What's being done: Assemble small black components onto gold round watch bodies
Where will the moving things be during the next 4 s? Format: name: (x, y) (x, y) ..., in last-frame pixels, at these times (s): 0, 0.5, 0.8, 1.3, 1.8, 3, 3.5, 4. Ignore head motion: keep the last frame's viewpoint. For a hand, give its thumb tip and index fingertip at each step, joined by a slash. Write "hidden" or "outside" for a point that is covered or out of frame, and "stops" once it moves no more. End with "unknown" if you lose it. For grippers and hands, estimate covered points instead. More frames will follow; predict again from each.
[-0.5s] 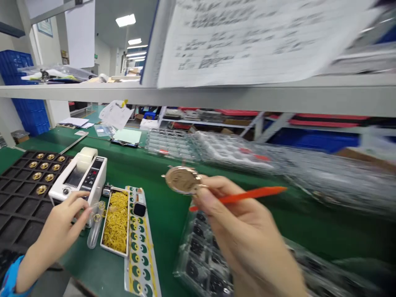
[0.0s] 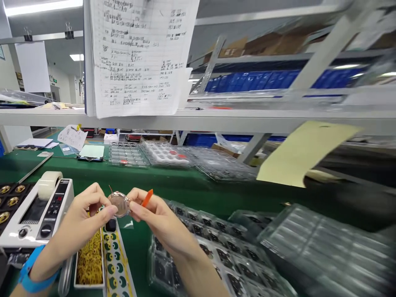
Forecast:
orange plastic stick: (146, 200) (141, 203) (141, 202) (139, 203) (139, 202) (128, 183) (165, 173) hidden
gold round watch body: (119, 204) (110, 206) (109, 206) (108, 206) (108, 203) (122, 193) (127, 196) (127, 196)
gold round watch body: (3, 218) (3, 218) (3, 218) (3, 218) (3, 218) (3, 218) (59, 205) (110, 194)
piece of clear tape: (125, 221) (119, 220) (119, 220) (116, 221) (117, 218) hidden hidden hidden
left hand: (115, 204)/(111, 221) (112, 207)/(107, 222) (113, 207)/(106, 222) (111, 206)/(104, 221) (97, 197)/(94, 206) outside outside (108, 193)/(112, 178)
right hand: (129, 200)/(132, 214) (124, 202)/(128, 217) (124, 202)/(130, 220) (122, 203)/(129, 218) (124, 201)/(126, 215) (121, 179)/(122, 180) (152, 173)/(148, 181) unknown

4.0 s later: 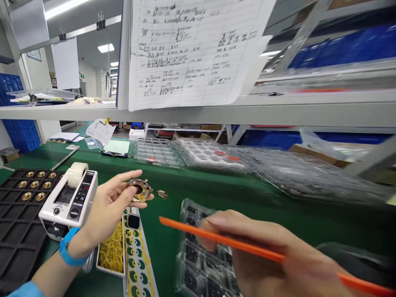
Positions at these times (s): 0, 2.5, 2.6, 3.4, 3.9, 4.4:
orange plastic stick: hidden outside outside outside (83, 224) (131, 211)
gold round watch body: (139, 190) (103, 265) (107, 267) (121, 278) (114, 291) (107, 260)
left hand: (137, 189)/(141, 174) (104, 268)/(104, 247) (107, 272)/(107, 249) (125, 283)/(124, 261) outside/(121, 278) (110, 257)/(110, 245)

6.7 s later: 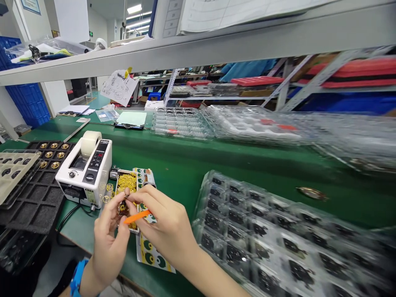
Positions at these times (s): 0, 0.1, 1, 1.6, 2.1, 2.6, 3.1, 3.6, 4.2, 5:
orange plastic stick: (137, 217) (137, 217) (144, 183) (139, 193) (155, 194) (168, 181) (169, 182) (178, 185) (174, 188) (167, 189)
gold round watch body: (124, 207) (125, 207) (119, 205) (124, 207) (128, 200) (141, 185) (142, 185) (146, 185) (145, 201) (141, 203)
piece of clear tape: hidden hidden hidden hidden hidden hidden (74, 196) (92, 201) (136, 212) (142, 212)
left hand: (124, 216)/(126, 193) (125, 217)/(128, 195) (94, 208)/(98, 205) (120, 216)/(128, 197) (98, 199)/(102, 195) (77, 208)/(86, 211) (66, 194)/(75, 200) (95, 198)/(97, 208) (133, 203)/(130, 220) (132, 202)/(129, 219)
right hand: (132, 199)/(127, 204) (133, 199)/(128, 205) (134, 187)/(143, 195) (124, 193)/(134, 216) (132, 191)/(141, 206) (145, 185)/(144, 195) (144, 184)/(145, 197) (155, 183)/(150, 195) (159, 195)/(159, 209) (151, 197)/(155, 213)

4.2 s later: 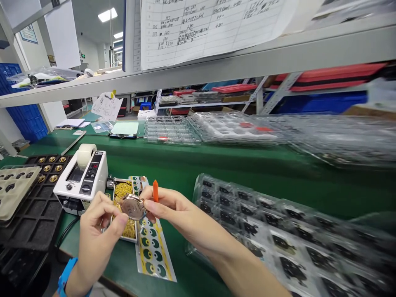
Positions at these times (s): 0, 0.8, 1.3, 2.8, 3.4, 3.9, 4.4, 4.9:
orange plastic stick: (155, 193) (151, 195) (149, 196) (244, 256) (245, 270) (216, 234) (206, 243) (192, 255)
gold round watch body: (133, 207) (131, 210) (130, 208) (147, 245) (136, 230) (132, 226) (122, 219) (127, 218)
small black round component: hidden hidden hidden hidden hidden (181, 217) (164, 217) (144, 217)
left hand: (124, 210)/(122, 226) (124, 210)/(122, 226) (125, 209)/(119, 220) (143, 235)/(147, 233) (140, 231)/(138, 219) (129, 221)/(134, 212) (121, 222)/(132, 234) (122, 224)/(127, 212)
right hand: (141, 200)/(147, 214) (137, 203)/(144, 218) (134, 201)/(139, 216) (240, 257)/(226, 254) (245, 259)/(230, 257) (188, 220)/(182, 225) unknown

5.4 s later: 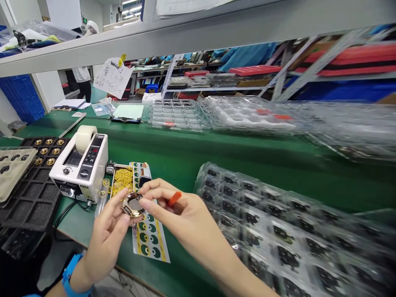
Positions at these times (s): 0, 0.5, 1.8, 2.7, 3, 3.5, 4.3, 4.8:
orange plastic stick: (174, 199) (169, 203) (141, 215) (147, 226) (161, 250) (150, 241) (148, 243) (152, 252)
gold round watch body: (134, 205) (133, 205) (129, 209) (129, 210) (123, 212) (122, 217) (119, 220) (121, 225)
left hand: (129, 211)/(129, 188) (131, 212)/(130, 191) (133, 210)/(130, 209) (138, 212)/(129, 206) (134, 215)/(126, 203) (126, 219)/(130, 207) (124, 223)/(130, 210) (125, 228)/(132, 215)
right hand: (139, 198)/(142, 210) (139, 198)/(142, 211) (139, 206)/(136, 212) (138, 208)/(130, 203) (140, 226)/(129, 221) (134, 220)/(127, 216) (134, 229)/(124, 218) (135, 233)/(126, 224)

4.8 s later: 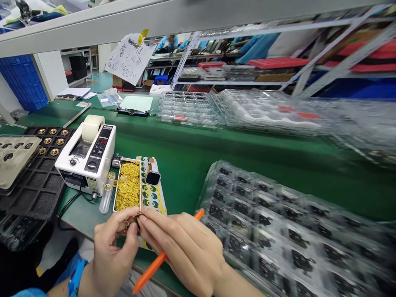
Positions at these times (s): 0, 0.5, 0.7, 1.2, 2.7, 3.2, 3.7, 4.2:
orange plastic stick: (167, 252) (166, 253) (164, 245) (162, 225) hidden (177, 158) (350, 189) (241, 220)
gold round watch body: (132, 220) (133, 219) (128, 215) (128, 217) hidden (221, 153) stops
gold round watch body: (54, 152) (54, 152) (54, 152) (54, 152) (54, 152) (52, 151) (88, 161) (153, 179)
left hand: (134, 224)/(143, 211) (133, 225)/(145, 214) (137, 218)/(133, 205) (133, 210)/(129, 211) (58, 205)/(63, 204) (61, 149)/(57, 144) unknown
right hand: (148, 230)/(137, 220) (145, 228)/(139, 219) (142, 222)/(136, 218) (135, 207)/(137, 220) unknown

